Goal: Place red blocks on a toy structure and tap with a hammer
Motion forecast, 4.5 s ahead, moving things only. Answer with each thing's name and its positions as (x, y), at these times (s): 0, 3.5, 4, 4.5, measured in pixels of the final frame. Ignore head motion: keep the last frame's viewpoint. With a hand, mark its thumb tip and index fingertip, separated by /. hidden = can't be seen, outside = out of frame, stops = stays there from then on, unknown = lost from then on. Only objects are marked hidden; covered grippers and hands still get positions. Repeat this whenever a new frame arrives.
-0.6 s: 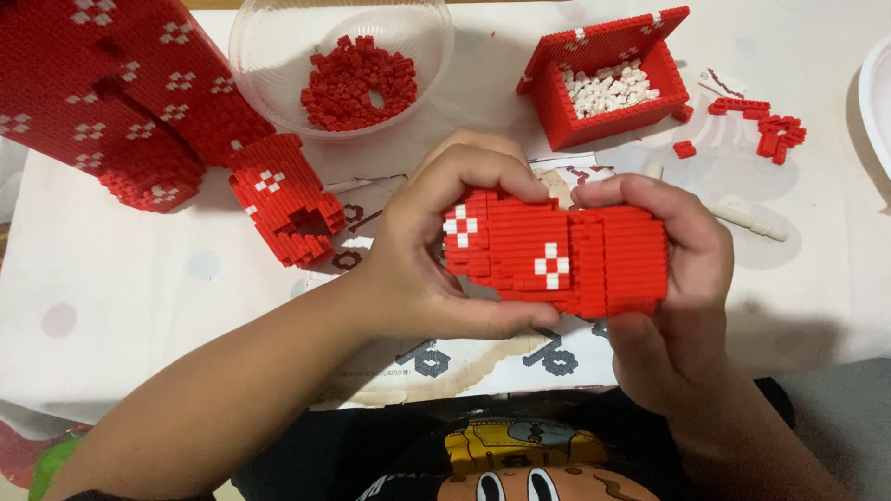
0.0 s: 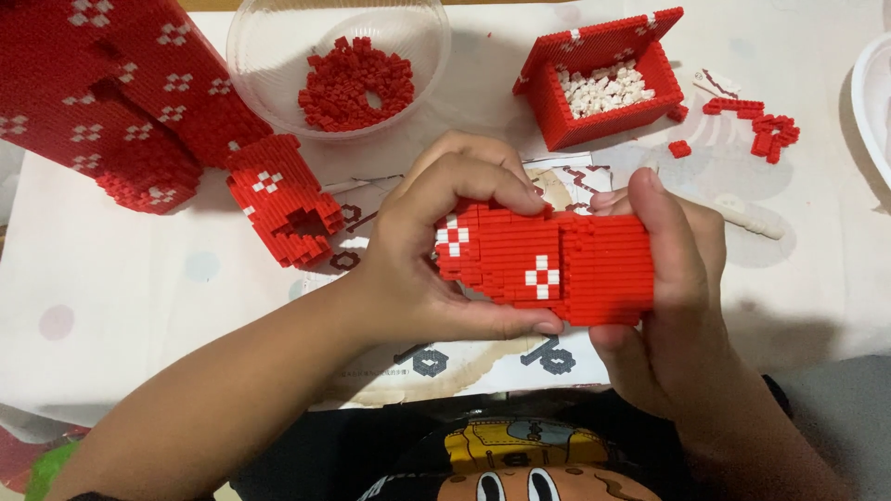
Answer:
hollow red block structure with white flowers: (546, 262) (505, 172) (500, 185) (517, 159)
left hand: (557, 333)/(528, 202) (512, 214)/(491, 135) (503, 223)/(485, 144) (523, 209)/(515, 116)

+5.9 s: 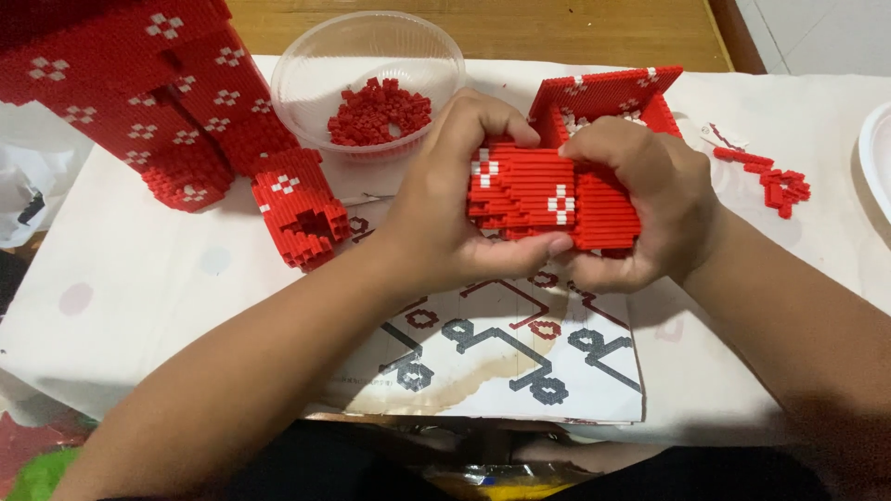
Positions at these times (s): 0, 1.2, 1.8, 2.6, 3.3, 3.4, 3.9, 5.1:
hollow red block structure with white flowers: (553, 198) (542, 183) (543, 228) (548, 240) (495, 174) (489, 168) (513, 221) (469, 146)
left hand: (563, 243)/(524, 148) (546, 259)/(494, 67) (573, 264)/(545, 170) (558, 320)/(577, 174) (534, 249)/(527, 118) (532, 249)/(520, 112) (544, 291)/(549, 159) (520, 190)/(492, 130)
right hand: (560, 247)/(574, 156) (604, 242)/(583, 128) (584, 276)/(596, 153) (570, 293)/(573, 182) (605, 188)/(578, 182) (594, 182)/(584, 205) (588, 198)/(589, 216) (637, 263)/(643, 258)

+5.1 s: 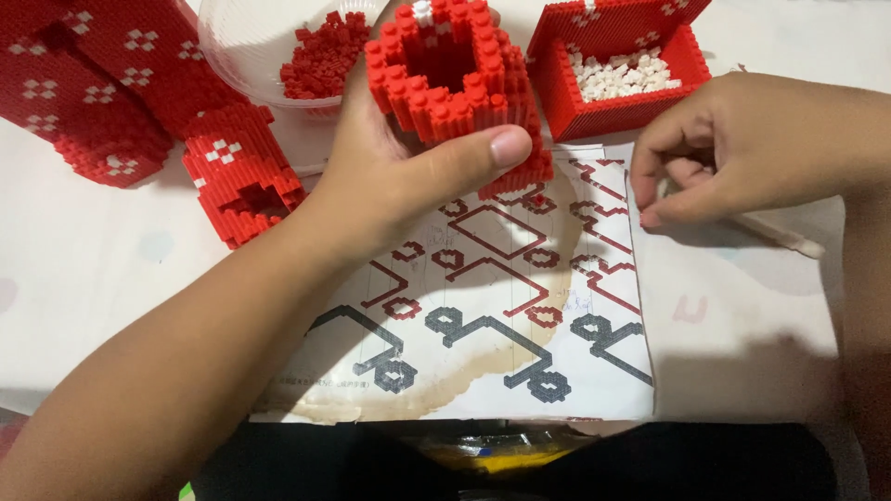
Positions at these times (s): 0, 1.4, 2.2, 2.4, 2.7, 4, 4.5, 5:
hollow red block structure with white flowers: (457, 90) (455, 102) (474, 107) (469, 104) (517, 141) (520, 168) (519, 181) (460, 90)
small red block: hidden hidden hidden hidden (619, 123) hidden hidden (606, 144)
left hand: (521, 146)/(485, 69) (504, 116)/(485, 81) (467, 77)/(507, 51) (464, 73)/(481, 53) (563, 223)/(544, 71) (567, 260)/(553, 117) (552, 264)/(548, 134) (526, 169)/(484, 66)
right hand: (647, 225)/(654, 219) (525, 218)/(516, 195) (516, 211)/(529, 211) (550, 190)/(577, 189) (615, 127)/(648, 124) (562, 235)/(571, 208) (557, 232)/(578, 219) (589, 155)/(619, 155)

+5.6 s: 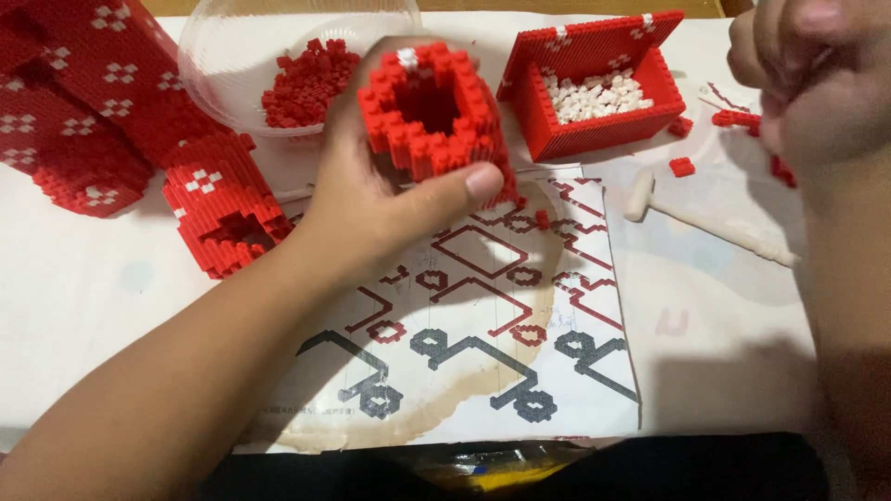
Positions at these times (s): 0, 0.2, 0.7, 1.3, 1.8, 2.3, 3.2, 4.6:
hollow red block structure with white flowers: (434, 118) (458, 146) (497, 195) (503, 197) (501, 196) (502, 197) (488, 161) (476, 190)
short red block: hidden hidden hidden hidden (749, 158) (747, 158) (668, 239) (570, 279)
long red block strip: (738, 120) (738, 120) (732, 138) (728, 152) (714, 158) (714, 158) hidden hidden
left hand: (493, 179)/(450, 67) (512, 221)/(484, 104) (532, 274)/(520, 141) (533, 275)/(525, 139) (529, 274)/(525, 138) (532, 277)/(524, 142) (531, 239)/(510, 109) (508, 248)/(513, 110)
right hand: (798, 29)/(814, 57) (733, 87)/(774, 97) (730, 132)/(757, 132) (712, 138)/(743, 156) (745, 183)/(798, 179) (737, 180)/(764, 159) (671, 266)/(677, 239) (564, 302)/(565, 260)

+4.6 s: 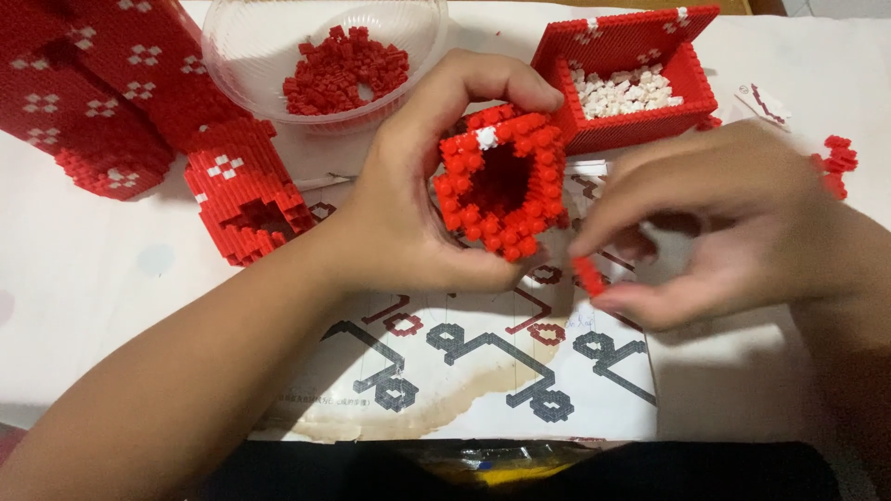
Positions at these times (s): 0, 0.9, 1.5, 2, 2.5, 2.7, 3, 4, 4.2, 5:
hollow red block structure with white flowers: (500, 181) (527, 213) (528, 213) (528, 214) (530, 214) (529, 213) (531, 211) (529, 224) (529, 228) (528, 196)
short red block: (589, 276) (569, 264) (569, 263) (571, 262) (570, 263) (569, 261) (569, 259) (563, 279) (562, 285) (586, 244)
left hand: (529, 240)/(542, 99) (536, 279)/(572, 141) (538, 278)/(580, 147) (542, 272)/(580, 151) (547, 271)/(577, 155) (546, 268)/(576, 156) (547, 262)/(576, 156) (553, 295)/(583, 162) (550, 295)/(583, 167) (559, 307)/(564, 104)
right hand: (583, 298)/(586, 256) (559, 277)/(583, 228) (559, 275)/(583, 230) (561, 275)/(582, 231) (563, 280)/(578, 230) (561, 274)/(581, 231) (559, 275)/(579, 228) (544, 297)/(577, 255) (553, 297)/(575, 256) (577, 270)/(605, 199)

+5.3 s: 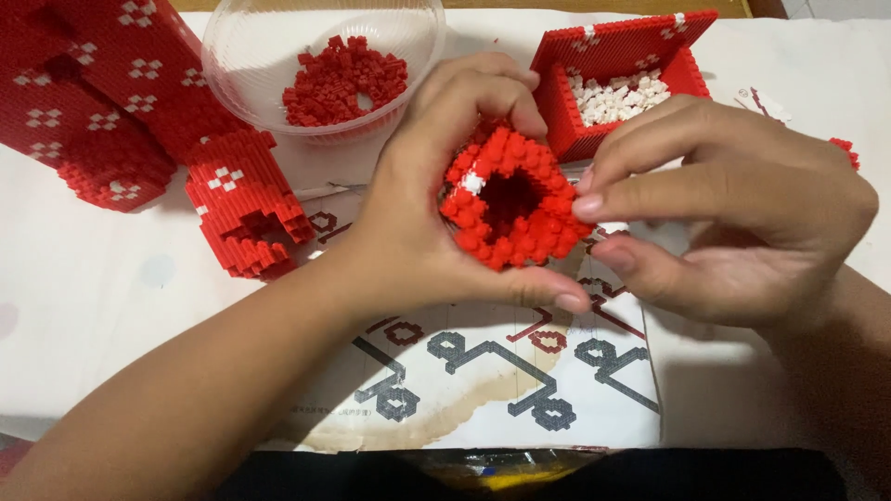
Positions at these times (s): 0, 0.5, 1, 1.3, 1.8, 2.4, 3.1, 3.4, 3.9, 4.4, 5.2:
hollow red block structure with white flowers: (515, 198) (532, 209) (531, 241) (531, 245) (530, 244) (528, 239) (530, 241) (529, 241) (542, 215) (562, 228) (559, 256)
short red block: (585, 223) (600, 203) (591, 237) (586, 238) (584, 234) (578, 231) (583, 230) (581, 227) hidden hidden hidden
long red block strip: (750, 152) (750, 152) (750, 152) (750, 152) (750, 152) (750, 152) (750, 152) (750, 152) (750, 152) (750, 152) (767, 135)
left hand: (572, 308)/(530, 138) (579, 285)/(565, 143) (591, 308)/(589, 183) (590, 304)/(596, 184) (594, 301)/(593, 188) (598, 273)/(583, 193) (604, 289)/(586, 194) (601, 274)/(587, 194) (583, 294)/(586, 156) (576, 303)/(595, 207) (560, 333)/(628, 212)
right hand: (584, 237)/(599, 197) (583, 212)/(616, 181) (578, 242)/(621, 219) (576, 248)/(610, 222) (577, 241)/(611, 224) (578, 241)/(604, 217) (586, 240)/(616, 218) (583, 237)/(617, 221) (742, 65)/(689, 79) (749, 190)/(760, 174) (774, 152)/(782, 140)

